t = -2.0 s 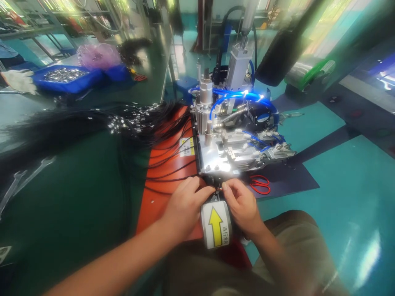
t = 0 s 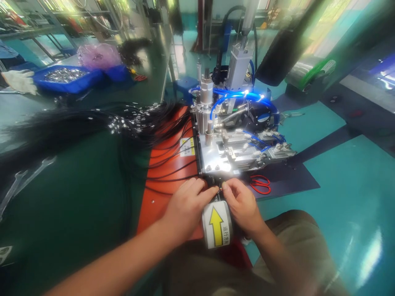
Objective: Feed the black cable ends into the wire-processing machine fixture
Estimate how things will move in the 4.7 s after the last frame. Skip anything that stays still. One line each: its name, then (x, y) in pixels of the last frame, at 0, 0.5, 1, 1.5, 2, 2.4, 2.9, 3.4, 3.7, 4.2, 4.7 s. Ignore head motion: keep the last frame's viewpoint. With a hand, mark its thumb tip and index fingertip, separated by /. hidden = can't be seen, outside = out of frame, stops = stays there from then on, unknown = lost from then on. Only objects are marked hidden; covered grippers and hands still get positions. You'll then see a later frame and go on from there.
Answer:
left hand: (209, 195)/(217, 190) (210, 200)/(220, 190) (210, 200)/(220, 191) (210, 198)/(219, 190) (209, 199)/(219, 190) (210, 200)/(219, 191) (207, 197)/(212, 195) (207, 196)/(211, 195) (206, 196)/(211, 195) (200, 198)/(207, 199) (197, 197)/(200, 201)

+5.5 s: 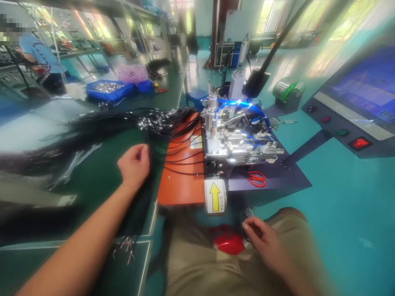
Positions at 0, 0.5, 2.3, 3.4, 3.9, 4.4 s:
black cable: (148, 164) (152, 162) (146, 159) (177, 172) stops
left hand: (147, 149)/(148, 148) (149, 148)/(149, 146) (148, 154)/(144, 160) (217, 183)/(222, 182) stops
right hand: (245, 226)/(245, 233) (222, 223)/(222, 230) (182, 233)/(176, 211) (232, 187)/(234, 182) (234, 188)/(230, 176) (231, 195)/(229, 175)

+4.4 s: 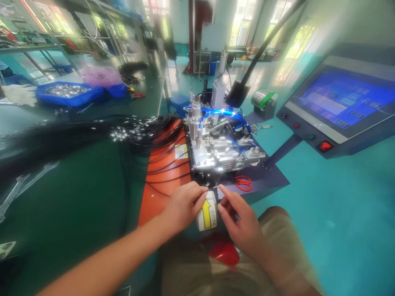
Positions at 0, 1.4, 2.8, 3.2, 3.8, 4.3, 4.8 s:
left hand: (207, 195)/(209, 195) (205, 193)/(208, 194) (195, 188)/(204, 184) (192, 186)/(200, 185) stops
right hand: (223, 208)/(219, 187) (221, 210)/(216, 190) (214, 179)/(215, 188) stops

